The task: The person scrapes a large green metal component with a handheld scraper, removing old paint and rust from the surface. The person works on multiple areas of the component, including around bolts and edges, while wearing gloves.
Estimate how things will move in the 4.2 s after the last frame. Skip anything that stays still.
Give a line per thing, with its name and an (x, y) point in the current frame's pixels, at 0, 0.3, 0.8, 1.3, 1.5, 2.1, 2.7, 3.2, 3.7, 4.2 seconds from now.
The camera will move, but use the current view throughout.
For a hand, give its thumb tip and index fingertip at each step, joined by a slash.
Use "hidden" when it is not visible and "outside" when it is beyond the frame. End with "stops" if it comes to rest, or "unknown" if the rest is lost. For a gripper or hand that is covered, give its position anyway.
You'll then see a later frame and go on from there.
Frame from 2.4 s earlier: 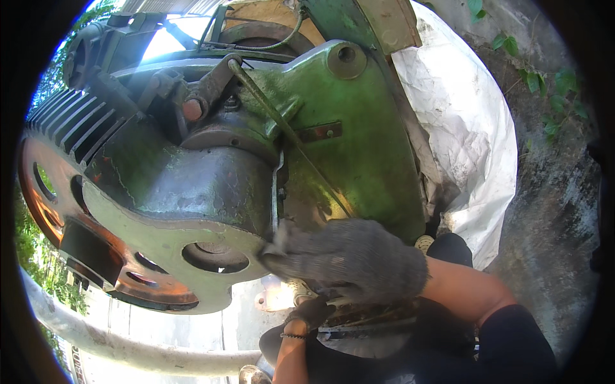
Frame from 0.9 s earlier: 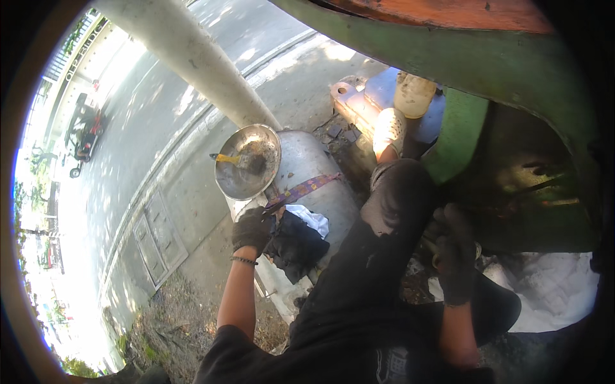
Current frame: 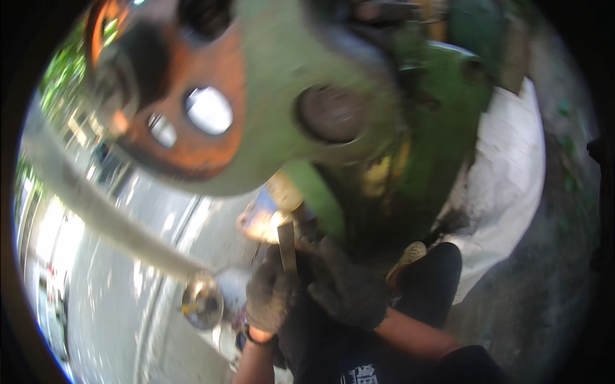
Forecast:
flat metal scraper blade: (287, 248) (381, 217) (389, 140) (395, 124) (405, 130) (403, 113) (405, 130) (409, 131) (399, 118) (392, 102)
left hand: (294, 279)/(290, 268) (361, 276)/(374, 257) (371, 75)/(377, 55) (334, 23)/(336, 6) outside outside outside outside outside outside
right hand: (313, 286)/(316, 248) (364, 275)/(380, 239) (372, 226)/(391, 195) (387, 199)/(392, 178) (396, 209)/(405, 179) (393, 204)/(397, 172) (414, 212)/(409, 175) (418, 175)/(412, 139) (412, 184)/(405, 155) (403, 164)/(398, 143)

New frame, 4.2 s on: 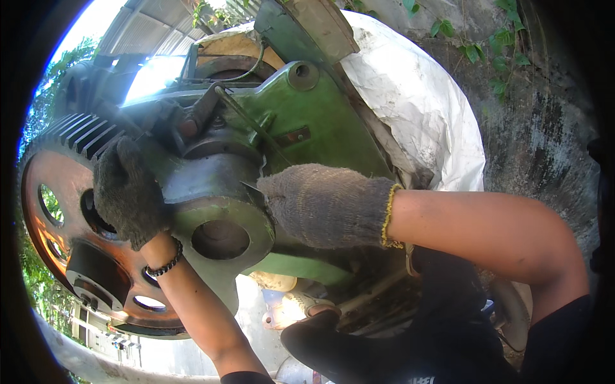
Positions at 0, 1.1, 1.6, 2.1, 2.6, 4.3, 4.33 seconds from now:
flat metal scraper blade: (251, 186) (241, 156) (239, 165) (235, 172) (246, 161) (238, 188) (235, 187)
right hand: (297, 223)/(284, 207) (251, 123)/(231, 134) (234, 133)/(222, 142) (223, 153)/(216, 161) (238, 126)/(238, 131) (286, 202)/(246, 183) (282, 199)/(242, 179)

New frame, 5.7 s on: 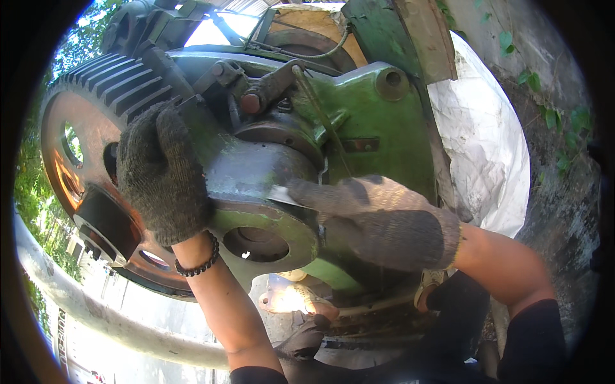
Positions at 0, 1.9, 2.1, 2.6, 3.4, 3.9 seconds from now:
flat metal scraper blade: (283, 195) (223, 192) (228, 197) (218, 195) (201, 193) (195, 184)
left hand: (174, 118)/(167, 110) (174, 176)/(168, 172) (163, 179)/(173, 176) (163, 177)/(173, 173) (170, 177)/(176, 169) (161, 178)/(174, 169)
right hand: (334, 229)/(301, 195) (301, 210)/(239, 181) (301, 213)/(243, 186) (282, 225)/(239, 187) (256, 230)/(214, 194) (244, 230)/(215, 183)

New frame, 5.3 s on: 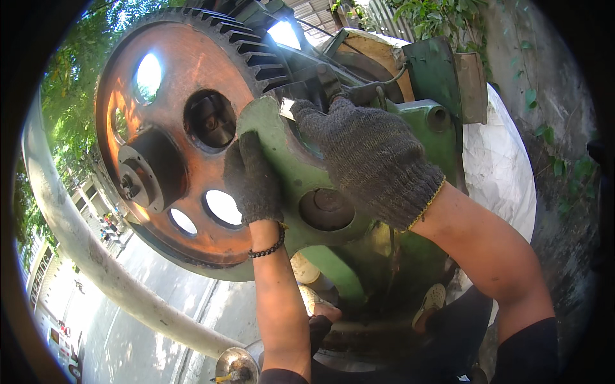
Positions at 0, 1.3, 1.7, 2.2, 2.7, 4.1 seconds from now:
flat metal scraper blade: (287, 108) (282, 103) (265, 73) (282, 100) (231, 88) (282, 110)
right hand: (331, 148)/(305, 112) (321, 122)/(293, 102) (307, 87)/(283, 79) (331, 110)/(301, 102) (270, 99)/(259, 94) (295, 148)/(293, 122)

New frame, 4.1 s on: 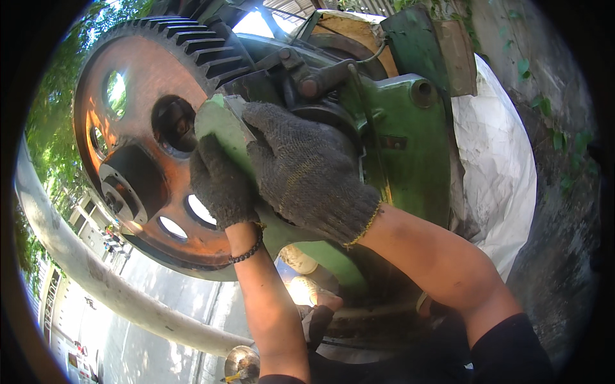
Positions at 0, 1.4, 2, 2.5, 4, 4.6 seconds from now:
flat metal scraper blade: (236, 107) (408, 290) (399, 291) (396, 286) (355, 187) (355, 181)
left hand: (208, 139)/(213, 140) (374, 346)/(370, 340) (391, 347)/(390, 340) (384, 348)/(383, 340) (338, 202)/(329, 206) (336, 204)/(325, 203)
right hand: (255, 145)/(250, 118) (412, 306)/(411, 302) (406, 308)/(401, 302) (403, 303)/(398, 299) (393, 216)/(376, 191) (384, 211)/(365, 179)

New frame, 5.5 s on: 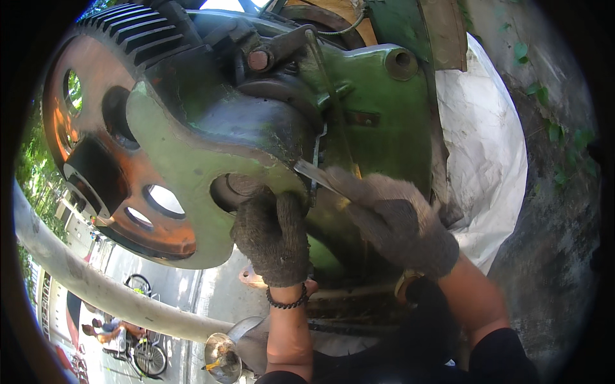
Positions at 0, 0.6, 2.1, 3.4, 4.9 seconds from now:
flat metal scraper blade: (312, 173) (319, 160) (318, 160) (300, 150) (338, 167)
left hand: (288, 194)/(275, 195) (292, 196)/(281, 188) (296, 196)/(289, 190) (295, 198)/(289, 187) (301, 208)/(291, 196)
right hand: (352, 213)/(331, 176) (381, 197)/(342, 163) (369, 189)/(326, 161) (361, 181)/(311, 149) (387, 191)/(341, 155)

